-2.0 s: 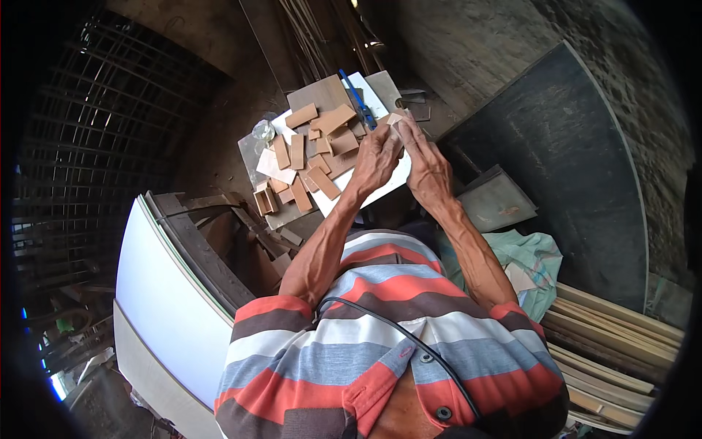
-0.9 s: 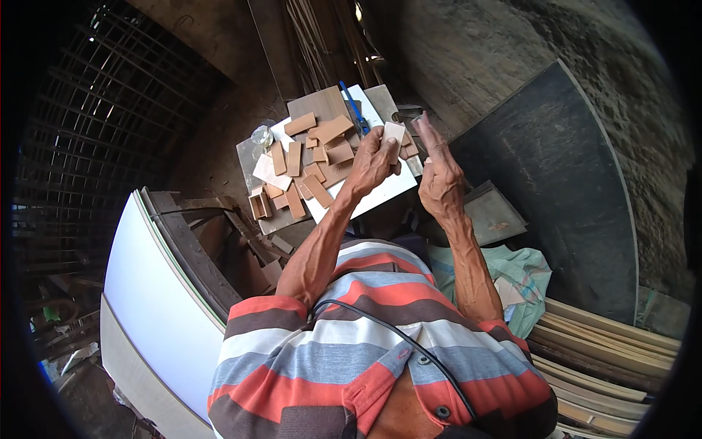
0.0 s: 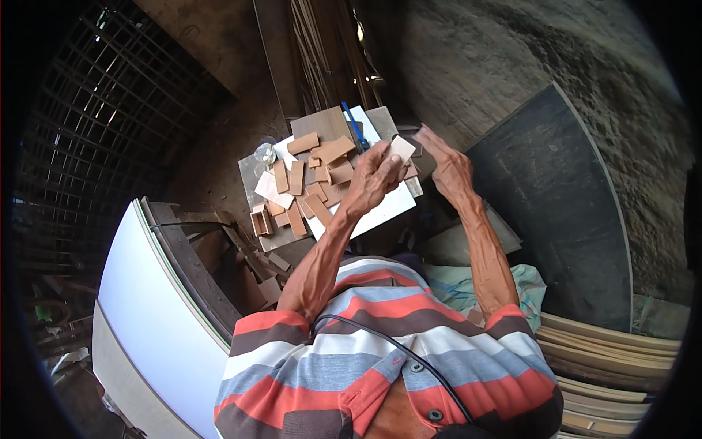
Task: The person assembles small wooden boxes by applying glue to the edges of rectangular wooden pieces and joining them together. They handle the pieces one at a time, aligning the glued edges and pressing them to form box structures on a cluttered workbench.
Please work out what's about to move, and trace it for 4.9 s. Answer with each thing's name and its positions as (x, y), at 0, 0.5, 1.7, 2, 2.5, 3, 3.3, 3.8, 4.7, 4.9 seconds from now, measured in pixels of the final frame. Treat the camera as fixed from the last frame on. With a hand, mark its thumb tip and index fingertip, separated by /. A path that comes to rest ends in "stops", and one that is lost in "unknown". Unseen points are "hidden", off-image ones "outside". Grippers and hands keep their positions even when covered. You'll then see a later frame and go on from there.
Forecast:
pale rectangular wooden piece: (400, 151) (405, 142) (386, 139) (395, 152) (394, 149) (396, 149) (386, 148) (388, 146) (403, 156) (401, 157)
reddish folded sandpaper: (426, 137) (430, 167) (458, 148) (407, 133) (428, 124) (426, 117) (418, 115) (454, 140) (411, 132) (407, 130)
left hand: (398, 159)/(400, 168) (399, 154)/(399, 146) (381, 142)/(381, 151) (390, 141)/(394, 145) (387, 133)/(395, 133) (389, 134)/(395, 135) (383, 133)/(391, 132) (387, 131)/(396, 128) (377, 140)/(399, 154) (393, 142)/(407, 149)
right hand: (444, 165)/(424, 138) (452, 185)/(428, 165) (461, 170)/(456, 142) (431, 163)/(415, 132) (433, 152)/(413, 123) (439, 147)/(415, 116) (434, 149)/(416, 119) (463, 157)/(448, 130) (420, 151)/(411, 147) (421, 150)/(413, 134)

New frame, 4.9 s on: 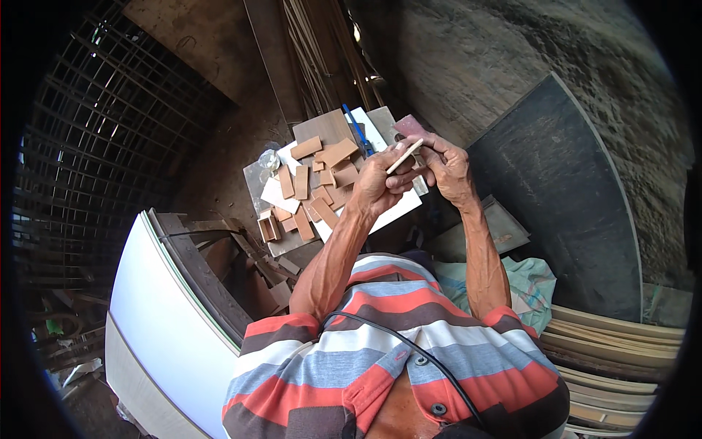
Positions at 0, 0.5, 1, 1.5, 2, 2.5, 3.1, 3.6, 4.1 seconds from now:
pale rectangular wooden piece: (405, 156) (394, 138) (384, 147) (396, 147) (397, 158) (401, 157) (389, 156) (380, 154) (368, 163)
reddish folded sandpaper: (409, 128) (386, 140) (420, 118) (451, 126) (434, 135) (434, 132) (441, 134) (415, 123) (418, 139)
left hand: (396, 142)/(411, 147) (385, 138)/(393, 136) (377, 135)/(385, 126) (391, 136)/(402, 130) (397, 144)/(416, 147) (402, 166)/(409, 170) (387, 146)/(394, 150) (375, 145)/(386, 142) (363, 153)/(373, 149)
right hand: (424, 148)/(415, 133) (438, 156)/(411, 131) (444, 155)/(421, 127) (457, 141)/(445, 120) (435, 152)/(434, 134) (445, 155)/(423, 129) (446, 152)/(445, 124) (428, 157)/(410, 126) (426, 162)/(417, 143)

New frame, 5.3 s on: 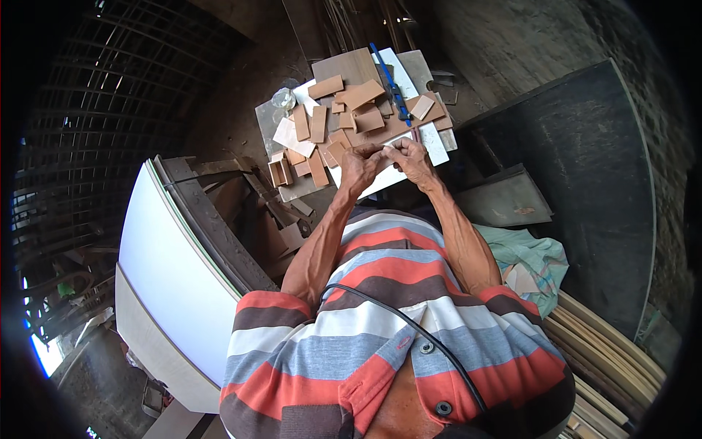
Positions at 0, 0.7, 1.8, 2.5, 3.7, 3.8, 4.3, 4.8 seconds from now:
pale rectangular wooden piece: (382, 155) (393, 151) (361, 153) (344, 156) (277, 122) (278, 118) (286, 113) (282, 110)
left hand: (384, 154)/(385, 151) (390, 150)/(387, 142) (360, 155)/(362, 152) (350, 156)/(347, 153) (286, 116)/(287, 121) (286, 114)/(288, 118) (289, 112)/(288, 112) (285, 112)/(285, 110)
right hand: (391, 144)/(391, 154) (403, 144)/(404, 149) (380, 152)/(381, 152) (404, 141)/(404, 149) (299, 92)/(303, 81) (296, 95)/(301, 84) (300, 96)/(301, 91) (298, 96)/(301, 94)

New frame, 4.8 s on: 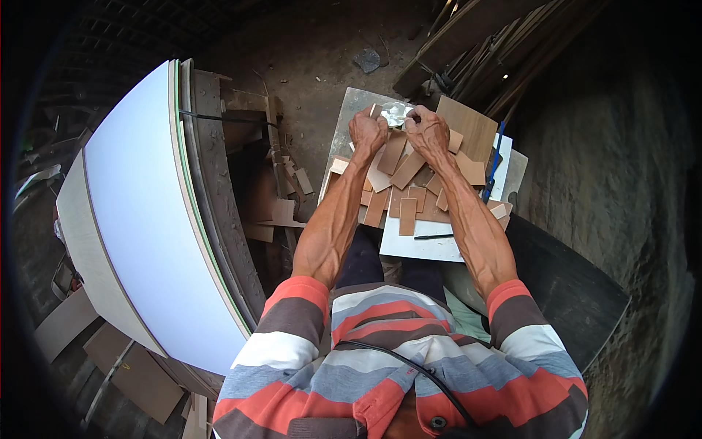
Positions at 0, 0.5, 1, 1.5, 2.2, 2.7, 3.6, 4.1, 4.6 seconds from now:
pale rectangular wooden piece: (375, 112) (389, 157) (394, 173) (396, 172) (393, 173) (400, 191) (433, 212) (443, 205) (439, 194)
clear plastic cup of white glue: (395, 114) (410, 162) (411, 180) (410, 182) (407, 181) (414, 189) stops
thin glue applicator stick: (411, 116) (426, 165) (429, 182) (427, 185) (426, 184) (470, 192) (501, 265) (500, 264) (508, 250)
left hand: (378, 120)/(377, 114) (394, 165)/(395, 153) (400, 181)/(396, 176) (399, 183)/(395, 175) (396, 181)/(394, 173) (393, 182)/(401, 176) (434, 208)/(423, 209) (447, 201)/(441, 206) (444, 188)/(438, 192)
right hand: (409, 121)/(411, 117) (427, 168)/(428, 165) (428, 183)/(430, 183) (428, 187)/(431, 187) (431, 188)/(433, 185) (483, 213)/(481, 205) (508, 278)/(505, 273) (508, 276)/(506, 270) (517, 266)/(514, 261)

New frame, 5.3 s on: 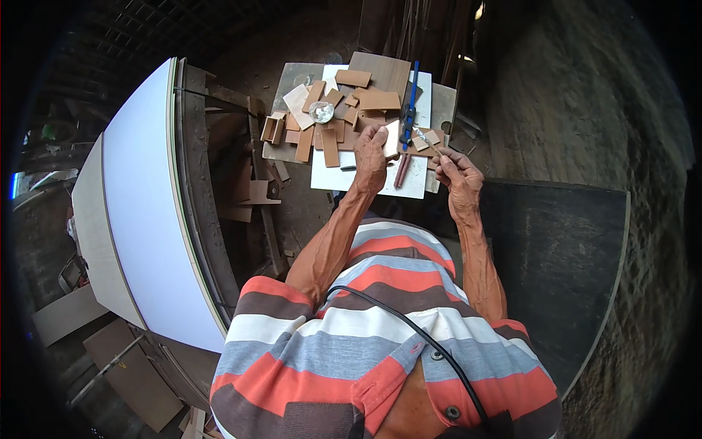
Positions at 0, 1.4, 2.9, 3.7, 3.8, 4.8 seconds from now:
pale rectangular wooden piece: (389, 138) (406, 138) (401, 147) (403, 145) stops
left hand: (383, 129)/(388, 129) (400, 147)/(398, 145) (397, 139)/(403, 140) (397, 134)/(405, 139) stops

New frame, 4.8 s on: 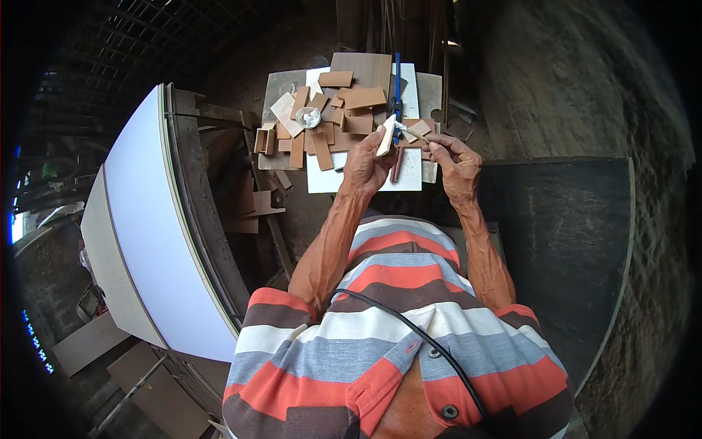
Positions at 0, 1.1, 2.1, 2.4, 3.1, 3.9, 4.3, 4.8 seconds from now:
thin glue applicator stick: (415, 134) (411, 138) (412, 125) (407, 139) (402, 152) (406, 148) (399, 150) (401, 127)
right hand: (433, 147)/(428, 140) (435, 141)/(424, 141) (433, 135)/(424, 131) (428, 147)/(420, 143) (423, 158)/(416, 152) (425, 161)/(420, 153) (420, 160)/(415, 153) (419, 140)/(414, 133)

